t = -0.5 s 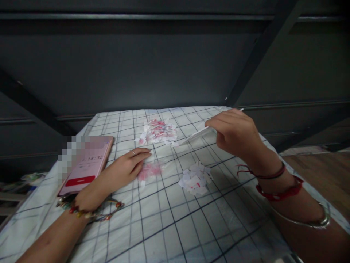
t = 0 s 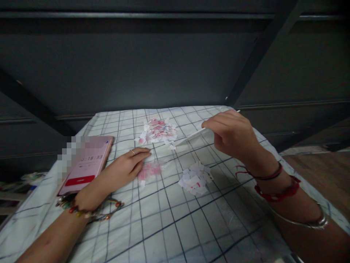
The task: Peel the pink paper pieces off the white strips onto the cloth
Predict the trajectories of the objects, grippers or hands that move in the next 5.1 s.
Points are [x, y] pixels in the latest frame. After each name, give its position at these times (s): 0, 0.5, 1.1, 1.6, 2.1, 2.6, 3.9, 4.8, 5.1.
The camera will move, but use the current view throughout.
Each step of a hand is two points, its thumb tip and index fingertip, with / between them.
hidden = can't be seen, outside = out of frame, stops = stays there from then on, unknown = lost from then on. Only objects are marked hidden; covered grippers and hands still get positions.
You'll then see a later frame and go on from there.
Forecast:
white plastic stencil ruler: [196, 134] [194, 132] [190, 136] [189, 138] [195, 137] [192, 133] [186, 141] stops
small white printed paper scrap: [172, 147] [170, 144] [170, 143] [170, 147] [173, 149] [173, 149] [175, 154] stops
right hand: [218, 130]/[204, 132] [216, 129]/[201, 129] [213, 134]/[198, 137] [212, 134]/[197, 138] [220, 131]/[204, 135] [215, 130]/[202, 133] [212, 134]/[194, 138] stops

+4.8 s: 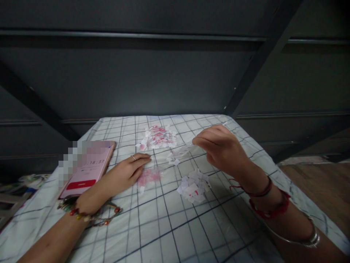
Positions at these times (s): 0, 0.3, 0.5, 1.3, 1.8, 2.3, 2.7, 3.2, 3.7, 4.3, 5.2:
white plastic stencil ruler: [187, 149] [187, 149] [191, 148] [195, 141] [187, 141] [176, 147] [178, 147] [175, 148] [174, 149] [173, 149] [182, 152]
small white printed paper scrap: [174, 161] [173, 160] [175, 164] [185, 174] hidden hidden hidden hidden hidden hidden hidden
right hand: [210, 143]/[194, 148] [212, 144]/[195, 147] [214, 143]/[197, 146] [218, 137]/[202, 138] [208, 143]/[194, 141] [194, 146]/[180, 147] [199, 145]/[182, 146] [193, 145]/[180, 148] [193, 146]/[179, 149] [191, 147]/[177, 149] [206, 149]/[187, 148]

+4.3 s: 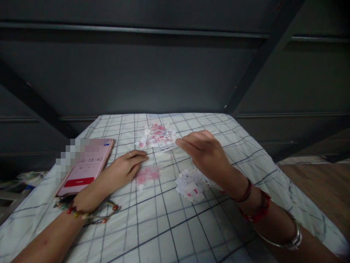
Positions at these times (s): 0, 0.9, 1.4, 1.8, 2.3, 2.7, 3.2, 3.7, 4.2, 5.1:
white plastic stencil ruler: [172, 147] [182, 150] [173, 153] [194, 148] [195, 150] [193, 137] [182, 141] [186, 139] [178, 148] [181, 145]
right hand: [191, 145]/[176, 147] [206, 147]/[186, 146] [196, 151]/[179, 156] [211, 142]/[200, 143] [217, 142]/[200, 144] [212, 136]/[197, 134] [204, 143]/[186, 139] [206, 142]/[192, 140] [198, 145]/[181, 149] [186, 151]/[183, 155]

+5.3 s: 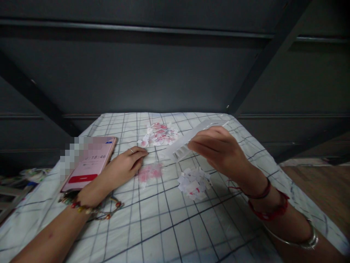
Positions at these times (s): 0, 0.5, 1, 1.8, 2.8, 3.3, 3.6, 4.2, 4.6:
white plastic stencil ruler: [185, 142] [183, 146] [183, 148] [183, 143] [193, 145] [191, 146] [191, 149] [184, 145] [184, 147]
small white paper scrap: [164, 155] [164, 155] [164, 158] [163, 156] [171, 159] [165, 159] [164, 161] [160, 158] [159, 157]
left hand: [143, 159]/[149, 155] [153, 164]/[158, 156] [160, 165]/[162, 156] [159, 163]/[162, 156] [149, 157]/[152, 154] [154, 160]/[159, 157] stops
right hand: [194, 148]/[188, 151] [199, 144]/[190, 152] [205, 141]/[191, 147] [208, 141]/[190, 145] [217, 138]/[201, 142] [215, 138]/[199, 145] [217, 141]/[199, 147] [206, 140]/[192, 146] [201, 144]/[192, 151]

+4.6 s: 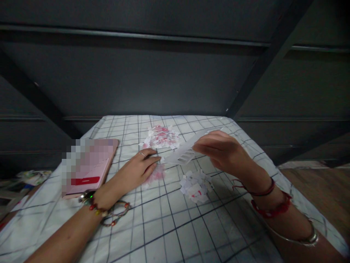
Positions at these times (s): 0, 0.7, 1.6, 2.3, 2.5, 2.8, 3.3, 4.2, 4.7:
white plastic stencil ruler: [187, 150] [181, 151] [181, 148] [198, 148] [194, 146] [201, 149] [188, 142] [192, 144] [187, 145]
small white paper scrap: [163, 160] [157, 158] [158, 157] [178, 162] [179, 162] hidden hidden hidden hidden
left hand: [156, 163]/[161, 160] [150, 158]/[155, 158] [148, 158]/[154, 159] [147, 158]/[152, 157] stops
right hand: [204, 147]/[195, 154] [196, 149]/[188, 154] [205, 146]/[188, 148] [215, 139]/[201, 144] [216, 139]/[202, 144] [222, 139]/[209, 144] [210, 143]/[193, 140] [215, 146]/[199, 145] [210, 147]/[193, 146]

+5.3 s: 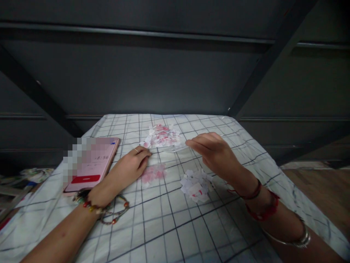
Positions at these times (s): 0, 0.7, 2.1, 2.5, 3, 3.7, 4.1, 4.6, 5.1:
white plastic stencil ruler: [180, 146] [193, 143] [192, 145] [198, 143] [199, 142] [201, 148] [205, 150] [198, 138] [197, 139]
small white paper scrap: hidden hidden hidden hidden [177, 149] [181, 161] [188, 171] stops
right hand: [206, 146]/[187, 147] [216, 145]/[198, 143] [213, 146]/[197, 145] [216, 143]/[201, 140] [218, 141]/[204, 139] [218, 140]/[205, 143] [223, 139]/[210, 145] [220, 139]/[204, 135] [218, 140]/[203, 140]

